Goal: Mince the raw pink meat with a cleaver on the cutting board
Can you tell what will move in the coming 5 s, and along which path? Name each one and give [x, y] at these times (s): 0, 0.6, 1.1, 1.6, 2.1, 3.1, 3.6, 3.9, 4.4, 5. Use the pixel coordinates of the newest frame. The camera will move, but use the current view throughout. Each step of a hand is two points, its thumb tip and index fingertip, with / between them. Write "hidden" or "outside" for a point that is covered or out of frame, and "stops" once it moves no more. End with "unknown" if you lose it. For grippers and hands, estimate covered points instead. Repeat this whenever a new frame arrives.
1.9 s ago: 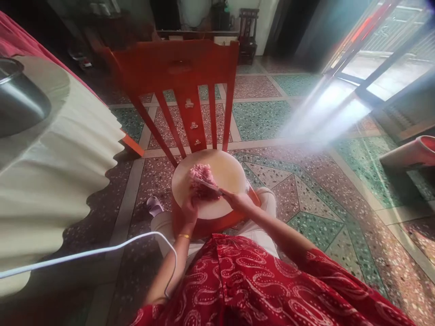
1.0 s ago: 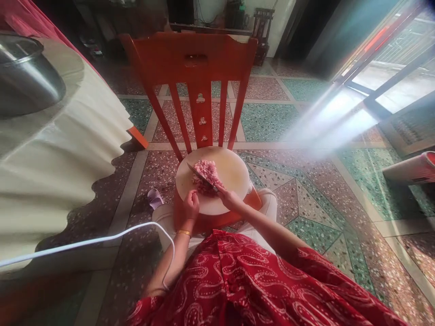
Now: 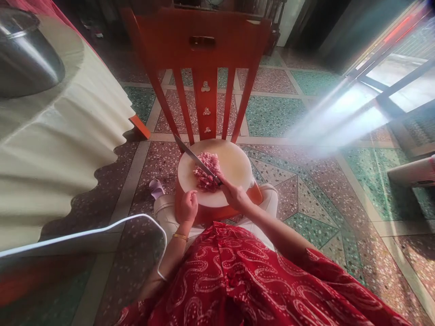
steel cleaver with dark handle: [200, 164] [206, 180] [228, 194] [221, 167] [216, 139] [211, 162] [209, 138] [212, 151] [224, 138] [221, 160]
left hand: [194, 195]/[197, 192] [193, 198]/[197, 195] [185, 200]/[188, 198] [187, 197]/[189, 195] [200, 188]/[203, 185] stops
right hand: [221, 189]/[218, 177] [222, 194]/[219, 185] [251, 198]/[251, 195] [235, 175]/[237, 174] [228, 172]/[227, 157] [223, 177]/[218, 167] [225, 171]/[223, 157] [228, 174]/[223, 164] [238, 170]/[235, 157] [232, 174]/[229, 165]

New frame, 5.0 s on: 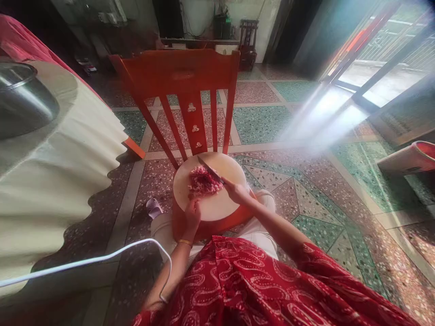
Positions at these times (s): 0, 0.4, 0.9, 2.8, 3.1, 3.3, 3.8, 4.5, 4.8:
steel cleaver with dark handle: [211, 172] [211, 172] [202, 158] hidden [215, 154] [217, 178] [211, 173] [196, 179] [189, 158]

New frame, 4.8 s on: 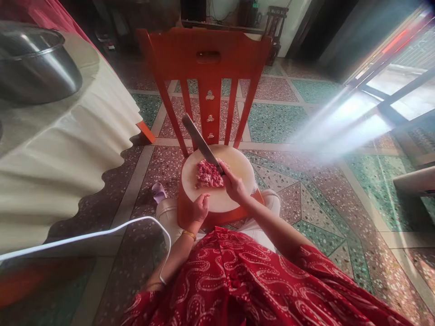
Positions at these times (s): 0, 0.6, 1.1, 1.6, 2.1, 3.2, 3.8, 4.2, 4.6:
steel cleaver with dark handle: [205, 148] [207, 172] [203, 167] [200, 201] [210, 175] [215, 209] [218, 183] [224, 168] [217, 171]
left hand: [207, 198]/[210, 196] [195, 203]/[198, 199] [194, 203]/[198, 199] unknown
right hand: [225, 179]/[221, 167] [222, 189]/[219, 180] [225, 193]/[221, 182] [219, 216]/[215, 204] [224, 189]/[222, 183] [246, 221]/[235, 214] [240, 197]/[235, 190] [240, 179]/[235, 174] [229, 183]/[224, 174]

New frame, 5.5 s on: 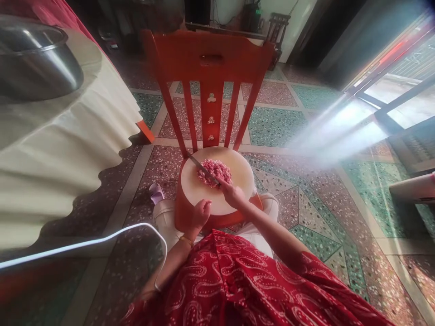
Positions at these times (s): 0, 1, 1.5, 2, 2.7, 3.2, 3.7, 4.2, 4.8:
steel cleaver with dark handle: [203, 168] [203, 182] [205, 176] [204, 178] [207, 149] [203, 167] [206, 175] [202, 161] [211, 170]
right hand: [221, 188]/[216, 177] [220, 198]/[216, 188] [223, 195]/[219, 186] [224, 199]/[220, 188] [228, 182]/[223, 169] [222, 187]/[218, 177] [221, 188]/[216, 179] [221, 186]/[216, 174] [223, 184]/[219, 173]

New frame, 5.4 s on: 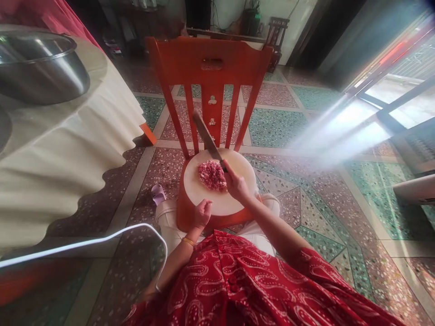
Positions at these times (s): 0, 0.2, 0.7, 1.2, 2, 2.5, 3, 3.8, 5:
steel cleaver with dark handle: [209, 143] [212, 172] [221, 158] [230, 149] [224, 151] [223, 171] [216, 162] [222, 154] [232, 149]
left hand: [210, 205]/[212, 204] [205, 205]/[208, 204] [204, 202]/[206, 200] [213, 184]/[213, 177] [210, 202]/[211, 206] stops
right hand: [225, 179]/[222, 165] [225, 184]/[221, 173] [236, 185]/[234, 173] [241, 184]/[239, 171] [236, 183]/[234, 171] [235, 184]/[231, 175] [230, 180]/[226, 170] [236, 179]/[233, 169] [245, 180]/[243, 170]

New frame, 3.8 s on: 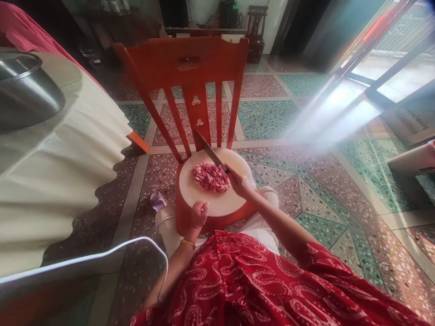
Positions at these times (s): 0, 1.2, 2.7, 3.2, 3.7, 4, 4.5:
steel cleaver with dark handle: [212, 154] [221, 148] [232, 167] [225, 167] [217, 167] [211, 168] [212, 173]
right hand: [229, 178]/[225, 168] [238, 177]/[235, 167] [247, 189]/[242, 185] unknown

